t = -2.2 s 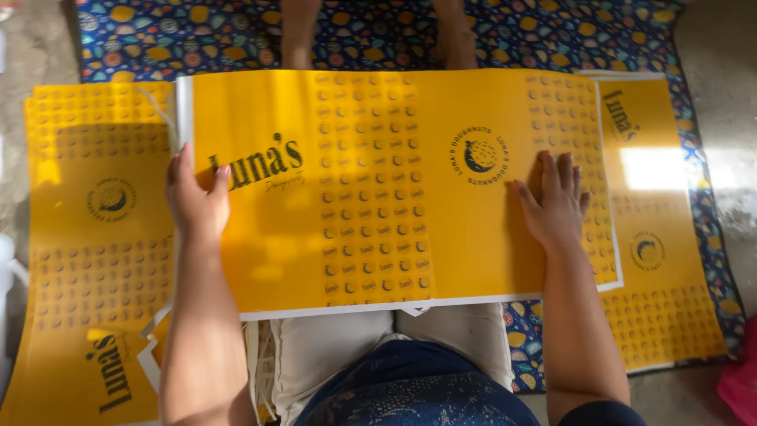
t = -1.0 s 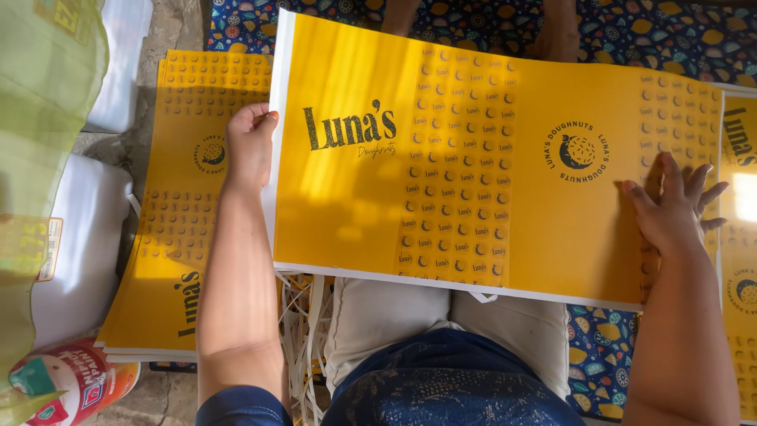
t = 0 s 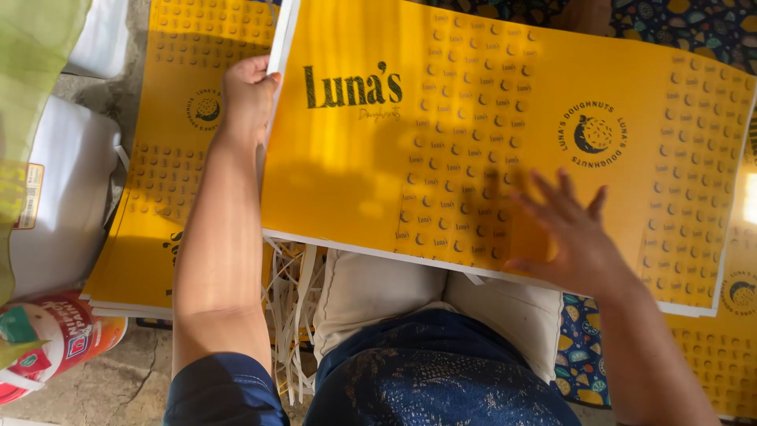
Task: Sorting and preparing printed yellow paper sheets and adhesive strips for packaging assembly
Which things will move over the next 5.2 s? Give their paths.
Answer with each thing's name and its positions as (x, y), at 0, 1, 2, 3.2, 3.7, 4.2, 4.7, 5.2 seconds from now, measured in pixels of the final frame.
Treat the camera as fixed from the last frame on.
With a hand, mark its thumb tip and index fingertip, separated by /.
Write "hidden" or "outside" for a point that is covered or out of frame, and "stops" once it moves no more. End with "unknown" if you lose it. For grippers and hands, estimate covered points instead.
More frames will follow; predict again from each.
yellow printed Luna's sheet: (503, 148) (491, 148) (503, 166) (494, 153) (487, 149) (478, 145) stops
stack of yellow sheets with white borders: (503, 156) (481, 162) (266, 119) stops
long white trim strip with yellow tabs: (473, 270) (428, 267) (313, 181) (299, 206) (299, 218) (296, 222) (296, 221) (275, 217)
left hand: (279, 77)/(280, 58) (311, 118)/(310, 82) (314, 65)/(314, 67) (281, 158)/(258, 127) (298, 172)/(297, 162) (284, 162)/(281, 157) (288, 183)/(276, 159) (276, 214)/(253, 179)
right hand: (507, 266)/(513, 182) (544, 274)/(542, 262) (312, 104)/(328, 69) (334, 159)/(342, 112) (332, 158)/(339, 113) (312, 163)/(320, 119) stops

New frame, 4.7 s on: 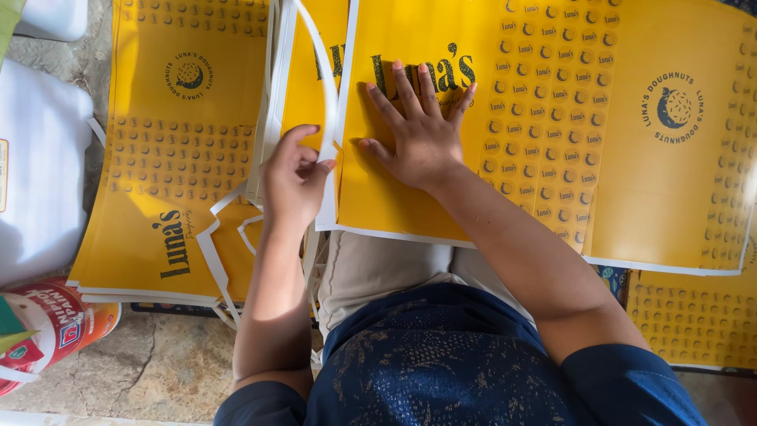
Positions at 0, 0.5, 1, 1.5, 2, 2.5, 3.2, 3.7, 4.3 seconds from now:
yellow printed Luna's sheet: (565, 118) (558, 115) (550, 112) (554, 113) (555, 110) (586, 110) (575, 96) (565, 97) (555, 104)
long white trim strip with yellow tabs: (328, 201) (304, 199) (300, 206) (308, 220) (317, 232) (367, 252) (409, 230) (424, 232) (447, 235)
left hand: (330, 161)/(318, 134) (322, 198)/(294, 158) (321, 212)/(290, 168) (362, 226)/(344, 193) (397, 238)/(394, 218) (455, 240)/(451, 226) (444, 243)/(448, 170) (438, 244)/(435, 177) (465, 206)/(490, 142)
right hand: (360, 139)/(368, 84) (362, 143)/(362, 85) (364, 180)/(349, 119) (364, 190)/(351, 122) (398, 186)/(389, 155) (467, 224)/(465, 214) (495, 229)/(507, 212) (524, 227)/(520, 222) (530, 225)/(536, 213)

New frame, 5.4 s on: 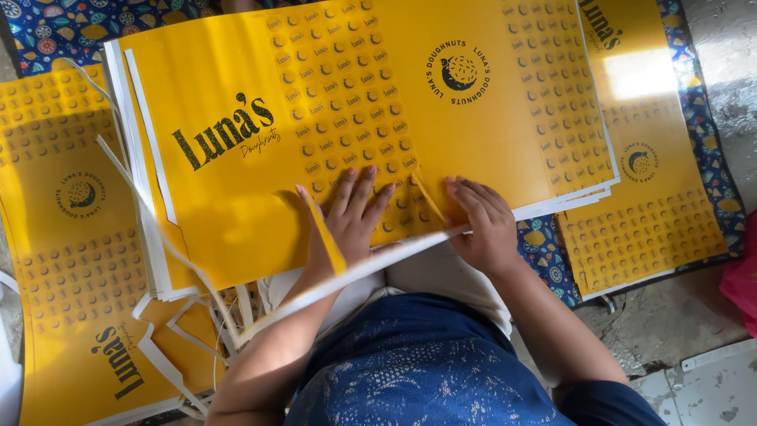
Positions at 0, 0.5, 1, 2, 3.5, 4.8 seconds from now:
yellow printed Luna's sheet: (369, 118) (369, 119) (324, 127) (327, 130) (322, 129) (329, 130)
long white trim strip with yellow tabs: (349, 276) (378, 270) (365, 282) (405, 264) (421, 256) (423, 267)
left hand: (405, 242)/(396, 187) (406, 243)/(395, 186) (337, 238)/(305, 190) (406, 221)/(377, 160) (471, 213)/(465, 144) (472, 217)/(470, 148)
right hand: (444, 210)/(450, 186) (516, 188)/(523, 167) (465, 217)/(455, 208) (570, 176)/(581, 158) (581, 189)/(583, 167) (533, 105)/(537, 103)

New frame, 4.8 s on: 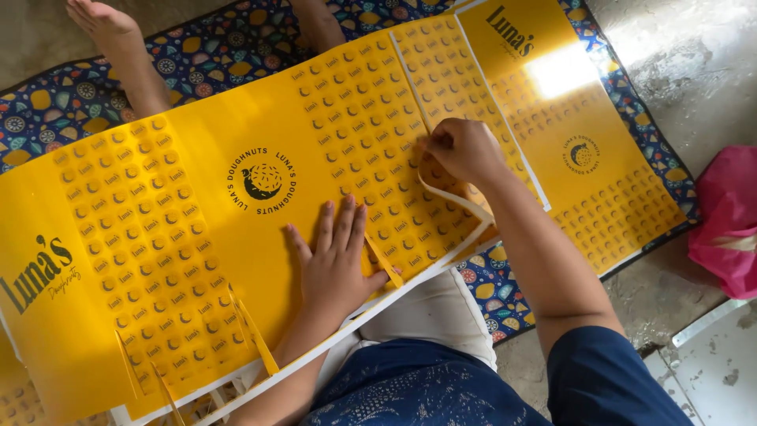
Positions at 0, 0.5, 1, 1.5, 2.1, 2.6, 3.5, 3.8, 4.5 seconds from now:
yellow printed Luna's sheet: (213, 225) (210, 221) (206, 226) (207, 226) (214, 227) (213, 226) (226, 231) (220, 252) (220, 252)
long white trim strip with yellow tabs: (349, 329) (354, 339) (351, 339) (350, 338) (355, 328) (356, 329) (365, 341) (303, 323) outside
left hand: (383, 272)/(363, 207) (382, 272)/(365, 206) (394, 269)/(366, 207) (393, 268)/(365, 205) (387, 270)/(366, 203) (395, 267)/(365, 204) (389, 309)/(374, 244) outside/(226, 337) (198, 342)/(264, 270)
right hand: (426, 146)/(432, 142) (453, 124)/(456, 118) (442, 126)/(446, 141) (439, 133)/(444, 137) (456, 114)/(459, 114) (437, 75)/(436, 79) (479, 27)/(478, 28) (588, 33)/(585, 27) (478, 21)/(497, 2)

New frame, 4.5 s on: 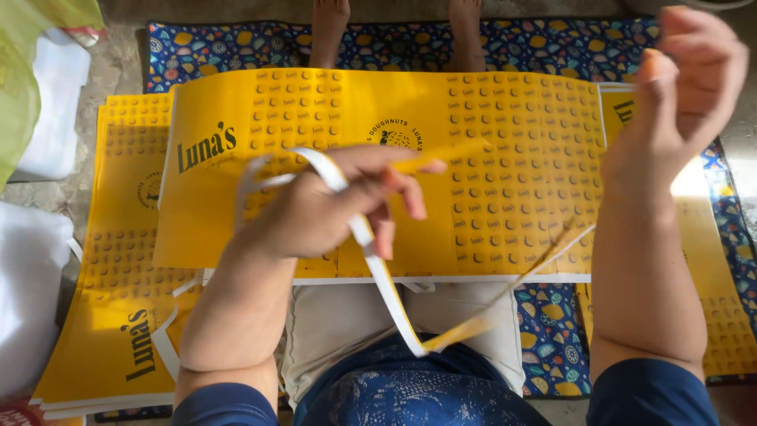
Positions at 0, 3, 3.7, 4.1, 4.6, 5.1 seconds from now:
long white trim strip with yellow tabs: (381, 272) (444, 155) (427, 187) (333, 165) (410, 235) (436, 238)
left hand: (390, 181)/(433, 166) (441, 175)/(455, 186) (429, 237)/(447, 239) (265, 127)/(272, 139) (433, 215)/(451, 189) (446, 270)/(442, 264)
right hand: (655, 56)/(672, 50) (485, 159)/outside (600, 16)/(597, 32) (451, 226)/(454, 228) (450, 246)/(440, 206) (472, 193)/(475, 199)

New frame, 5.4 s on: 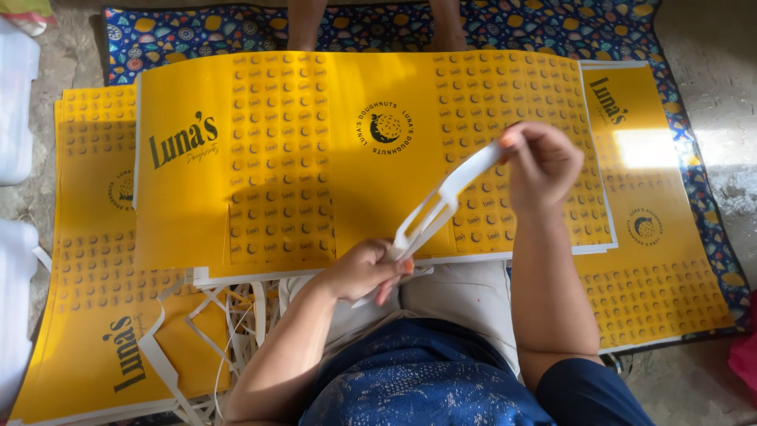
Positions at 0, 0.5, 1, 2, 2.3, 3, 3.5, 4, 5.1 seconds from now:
long white trim strip with yellow tabs: (438, 207) (262, 257) (259, 345) (261, 334) (268, 327) hidden hidden hidden hidden
angular white trim strip: (148, 343) (148, 343) (148, 343) (148, 343) (148, 343) (209, 345) hidden hidden hidden
pile of white paper scraps: (242, 325) (242, 325) (235, 419) (220, 412) (230, 403) (232, 385) (238, 395) (248, 376) (247, 371)
left hand: (409, 262)/(395, 279) (234, 335)/(236, 338) (278, 385)/(275, 399) (252, 340)/(176, 353) (276, 327)/(216, 345) (267, 290)/(229, 275) (297, 330)/(241, 331) (305, 361)/(259, 354) (269, 341)/(235, 308)
right hand: (509, 131)/(512, 136) (283, 172)/(290, 172) (267, 296)/(248, 292) (277, 311)/(257, 290) (279, 310)/(258, 291) (256, 296)/(251, 285) (285, 317)/(266, 294) (287, 323)/(276, 293) (293, 352)/(259, 312)

